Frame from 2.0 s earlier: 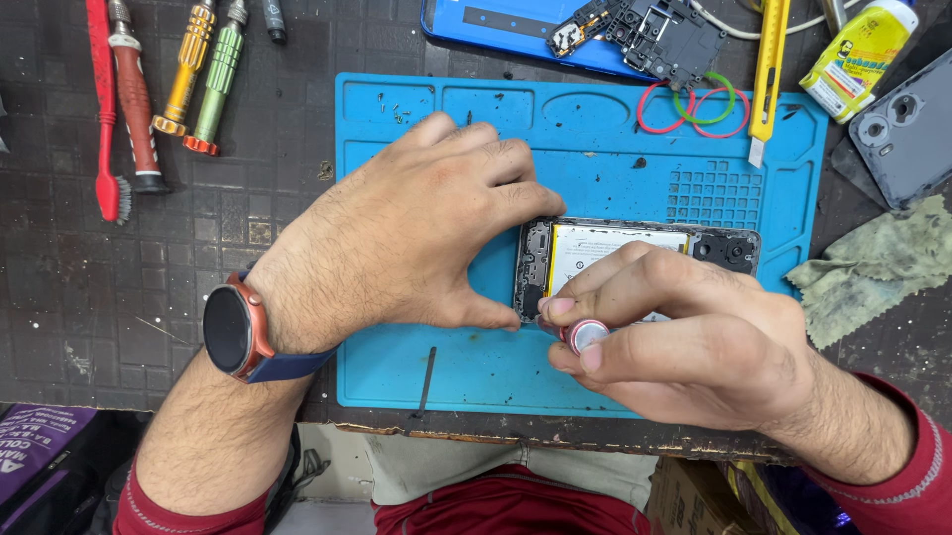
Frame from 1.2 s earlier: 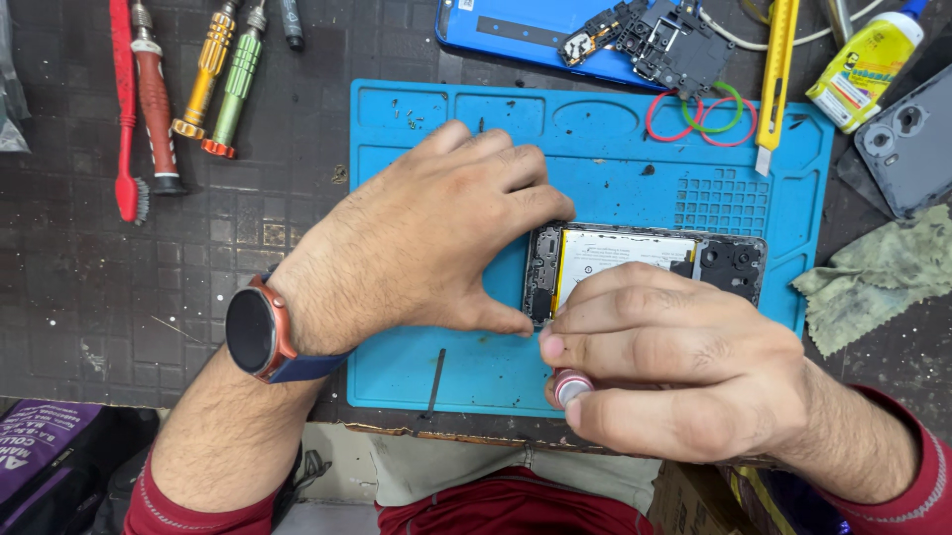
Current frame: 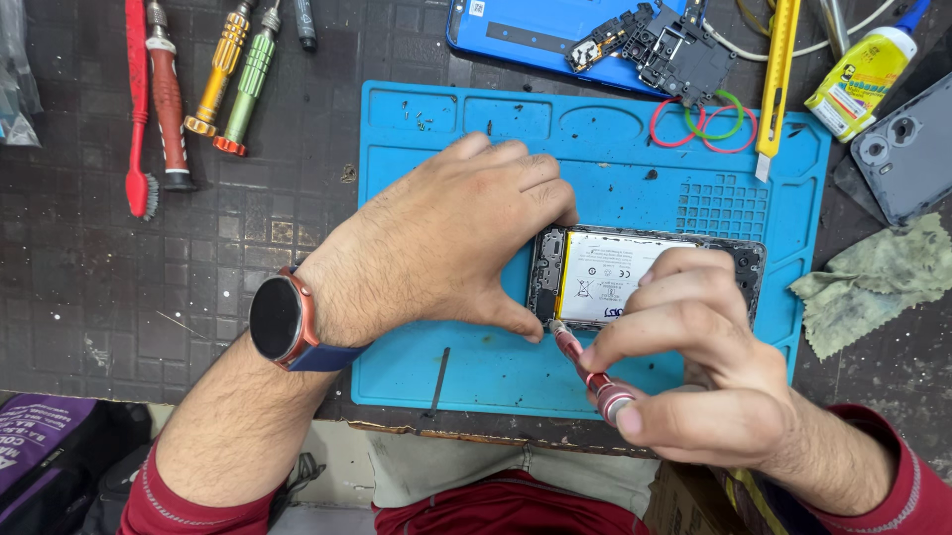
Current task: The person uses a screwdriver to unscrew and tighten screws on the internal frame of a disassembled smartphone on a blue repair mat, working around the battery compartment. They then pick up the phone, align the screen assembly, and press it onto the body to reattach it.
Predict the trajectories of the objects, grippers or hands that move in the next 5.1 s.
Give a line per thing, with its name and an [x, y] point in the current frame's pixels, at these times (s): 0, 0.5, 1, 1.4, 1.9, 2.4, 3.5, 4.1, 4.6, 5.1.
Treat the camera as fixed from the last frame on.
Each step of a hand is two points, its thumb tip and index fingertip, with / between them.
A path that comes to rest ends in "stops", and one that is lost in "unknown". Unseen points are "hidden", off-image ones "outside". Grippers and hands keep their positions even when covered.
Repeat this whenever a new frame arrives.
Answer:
thin black adhesive strip: [440, 380] [440, 380] [440, 380] [442, 378] [443, 375] [440, 379] [215, 328] [268, 276] stops
left hand: [526, 340]/[548, 228] [526, 343]/[548, 225] [528, 340]/[552, 221] [489, 379]/[466, 341] [436, 424]/[421, 403] [432, 418]/[410, 407] [179, 338]/[150, 346] [266, 316]/[216, 273] [544, 341]/[577, 213] [557, 345]/[543, 215]
right hand: [585, 395]/[621, 407] [585, 380]/[615, 401] [577, 388]/[614, 405] [585, 370]/[625, 400] [587, 370]/[623, 401] [580, 377]/[621, 403] [581, 394]/[623, 392] [572, 406]/[628, 411] [580, 392]/[627, 400] [566, 374]/[590, 381]

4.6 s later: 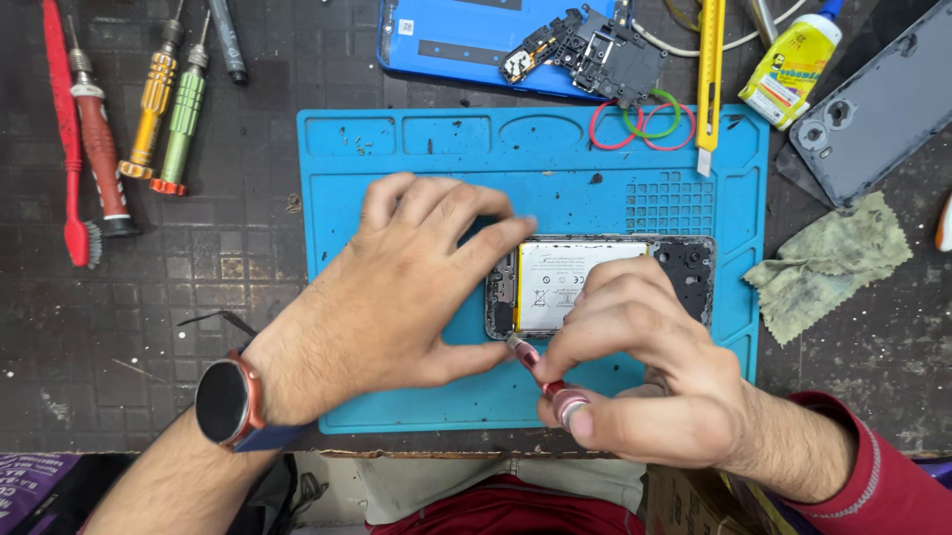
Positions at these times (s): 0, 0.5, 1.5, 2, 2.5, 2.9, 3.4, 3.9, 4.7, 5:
smartphone with exposed battery: [599, 287] [589, 285] [575, 281] stops
pink metal screwdriver: [543, 376] [526, 378] [523, 366] [564, 345] [714, 277] [822, 152] [833, 134] [817, 148] [832, 151] [800, 166]
left hand: [506, 352]/[523, 224] [521, 354]/[494, 226] [479, 341]/[488, 219] [483, 343]/[473, 322] [429, 222]/[426, 210] [325, 145]/[331, 136] [329, 143]/[334, 133] [330, 145]/[336, 138] stops
right hand: [538, 404]/[573, 413] [525, 385]/[540, 395] [526, 366]/[557, 381] [580, 330]/[642, 318] [736, 280]/[849, 255] [804, 202]/[903, 152] [823, 173]/[900, 116] [831, 173]/[881, 117] [870, 141]/[853, 139] [823, 174]/[869, 120]

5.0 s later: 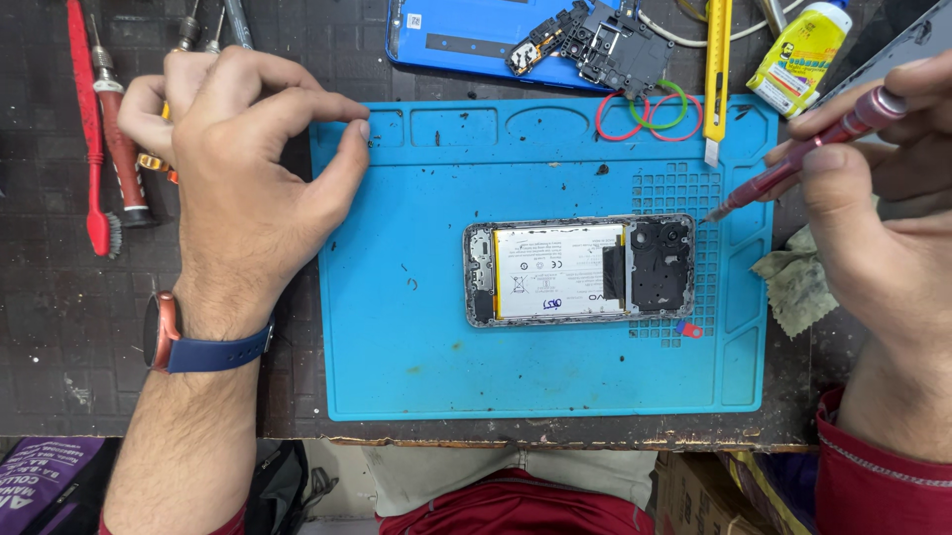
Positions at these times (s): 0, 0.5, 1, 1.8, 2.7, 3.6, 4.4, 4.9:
smartphone with exposed battery: [579, 270] [579, 270] [579, 270] [569, 274] [546, 269] [546, 268] [542, 256] [550, 239]
pink metal screwdriver: [806, 156] [784, 168] [782, 168] [752, 209] [732, 203] [887, 101] [859, 91] [885, 120]
left hand: [336, 141]/[345, 137] [459, 255]/[441, 208] [467, 298]/[453, 230] [494, 334]/[482, 227] [473, 333]/[457, 227] [472, 330]/[461, 222] [484, 317]/[451, 198] [476, 293]/[439, 194]
right hand: [829, 164]/[876, 109] [797, 166]/[856, 122] [792, 174]/[850, 127] [731, 215]/[810, 179] [728, 215]/[802, 178] [851, 126]/[896, 68] [881, 96]/[895, 56] [634, 319]/[651, 225]

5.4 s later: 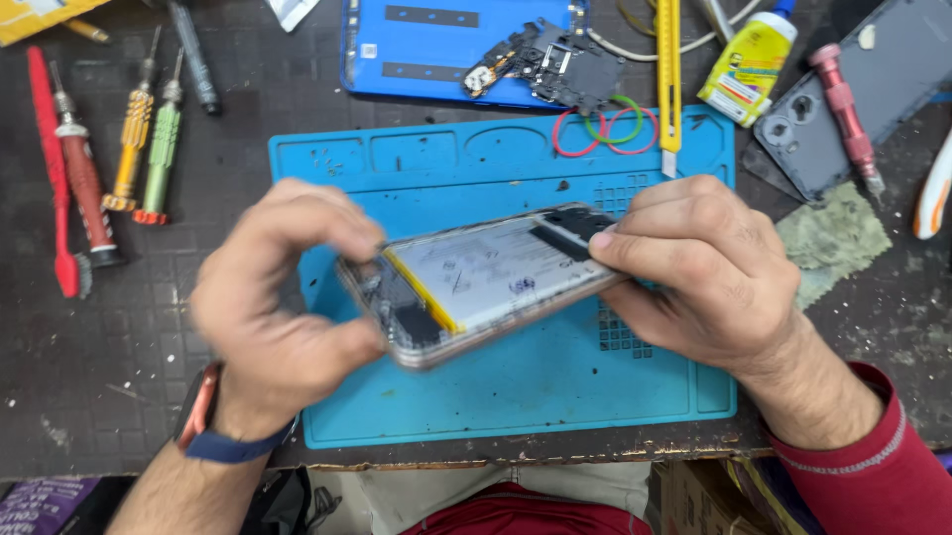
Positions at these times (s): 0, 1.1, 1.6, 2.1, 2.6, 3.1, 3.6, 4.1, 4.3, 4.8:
smartphone with exposed battery: [498, 279] [518, 272] [536, 278] [522, 291] [405, 184] [440, 189] [438, 178] [440, 185] stops
left hand: [403, 327]/[355, 235] [414, 230]/[401, 170] [444, 284]/[305, 138] [480, 338]/[468, 172] [445, 171]/[412, 112] [494, 200]/[430, 123] [489, 187]/[421, 124] [476, 186]/[431, 125] [470, 176]/[435, 130] [471, 173]/[433, 120]
right hand: [590, 251]/[609, 238] [570, 307]/[590, 274] [600, 333]/[639, 301] [576, 368]/[633, 368] [532, 304]/[534, 256] [534, 315]/[533, 268] [542, 299]/[515, 250] [535, 305]/[523, 265] [536, 304]/[520, 257] [538, 299]/[529, 261]

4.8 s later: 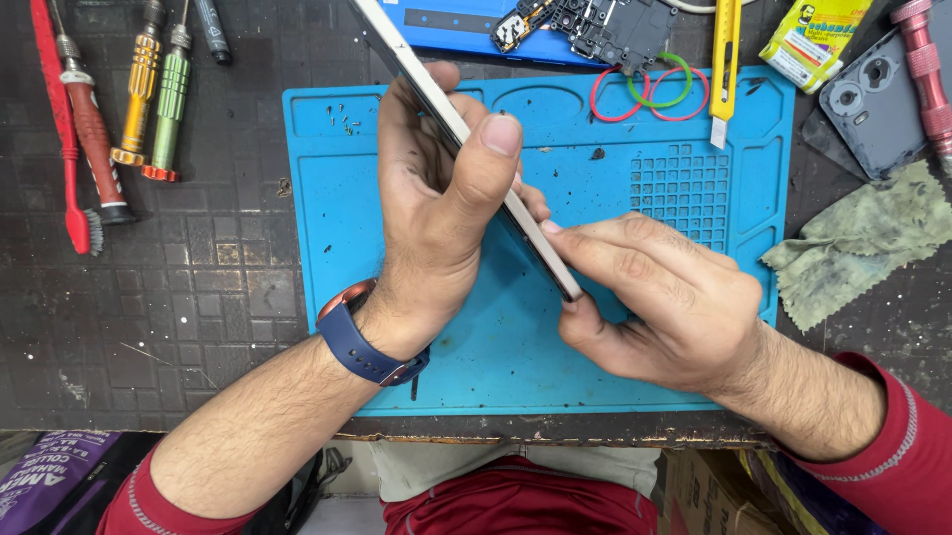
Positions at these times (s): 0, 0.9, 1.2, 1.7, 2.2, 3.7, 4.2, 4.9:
smartphone with exposed battery: [464, 146] [451, 142] [449, 148] [448, 156] [447, 162] [457, 151] [511, 145] [600, 171]
left hand: [504, 132]/[461, 72] [490, 128]/[450, 94] [471, 116]/[466, 129] [457, 124]/[455, 130] [463, 138]/[452, 137] [558, 189]/[435, 94] [602, 233]/[461, 71] [625, 272]/[520, 85]
right hand: [567, 275]/[561, 234] [585, 281]/[572, 233] [595, 260]/[586, 222] [603, 249]/[598, 212] [597, 270]/[595, 227] [579, 306]/[573, 267] [586, 314]/[589, 276] [605, 286]/[624, 292]

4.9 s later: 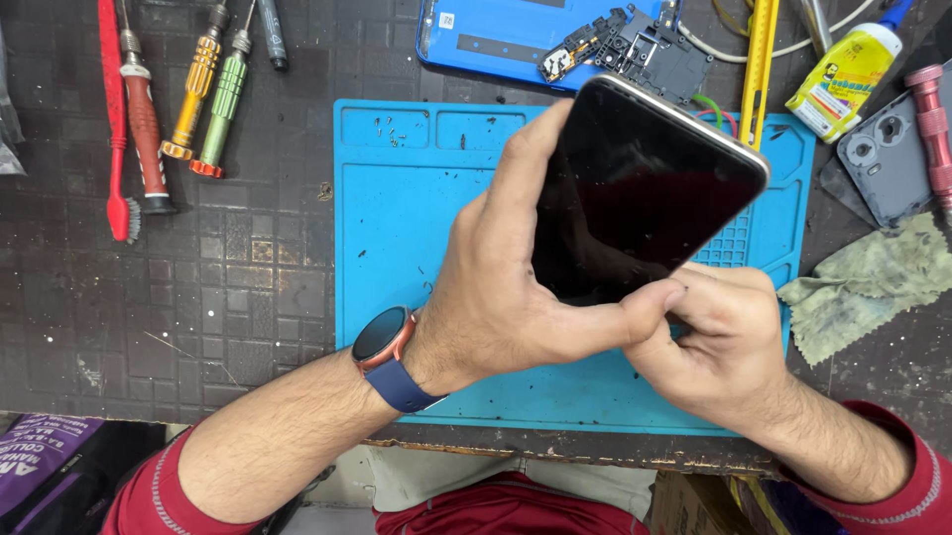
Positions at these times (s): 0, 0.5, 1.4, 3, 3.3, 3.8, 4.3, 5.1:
smartphone with exposed battery: [637, 201] [656, 228] [301, 182] [504, 167] [482, 125] [481, 124] [477, 120] [475, 114]
left hand: [660, 299]/[576, 115] [665, 336]/[592, 139] [115, 131]/[332, 102] [538, 165]/[494, 77] [536, 138]/[451, 54] [522, 145]/[442, 63] [523, 144]/[433, 57] [538, 163]/[440, 57]
right hand: [628, 310]/[645, 317] [650, 320]/[663, 353] [422, 353]/[409, 309] outside [672, 196]/[654, 123] [593, 292]/[567, 218] [588, 295]/[567, 229] [589, 279]/[579, 230]

